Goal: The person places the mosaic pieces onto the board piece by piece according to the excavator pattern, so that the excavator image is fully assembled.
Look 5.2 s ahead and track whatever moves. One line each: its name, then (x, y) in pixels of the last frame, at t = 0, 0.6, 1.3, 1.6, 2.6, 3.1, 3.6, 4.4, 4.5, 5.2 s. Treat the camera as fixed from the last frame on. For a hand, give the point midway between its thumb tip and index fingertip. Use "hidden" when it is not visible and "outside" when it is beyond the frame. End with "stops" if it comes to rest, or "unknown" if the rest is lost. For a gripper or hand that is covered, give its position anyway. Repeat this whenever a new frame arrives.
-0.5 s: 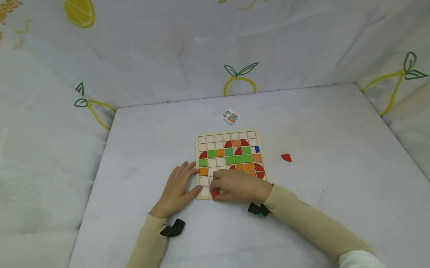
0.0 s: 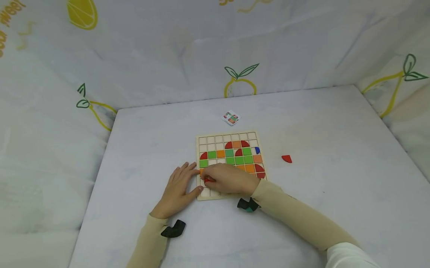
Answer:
red quarter-circle mosaic piece: (209, 179) (203, 181) (199, 182) (200, 183) (205, 182) stops
right hand: (208, 182) (206, 185) (202, 181) (206, 178) (229, 154) (240, 147) (264, 139) (290, 155) stops

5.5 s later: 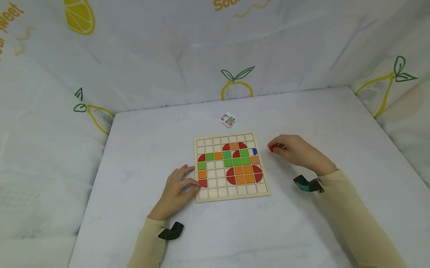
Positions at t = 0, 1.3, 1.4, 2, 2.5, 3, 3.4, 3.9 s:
red quarter-circle mosaic piece: (272, 148) (216, 167) (215, 169) (212, 177) (211, 181) (211, 182) (211, 182) hidden
right hand: (276, 150) (223, 166) (222, 168) (220, 176) (218, 180) stops

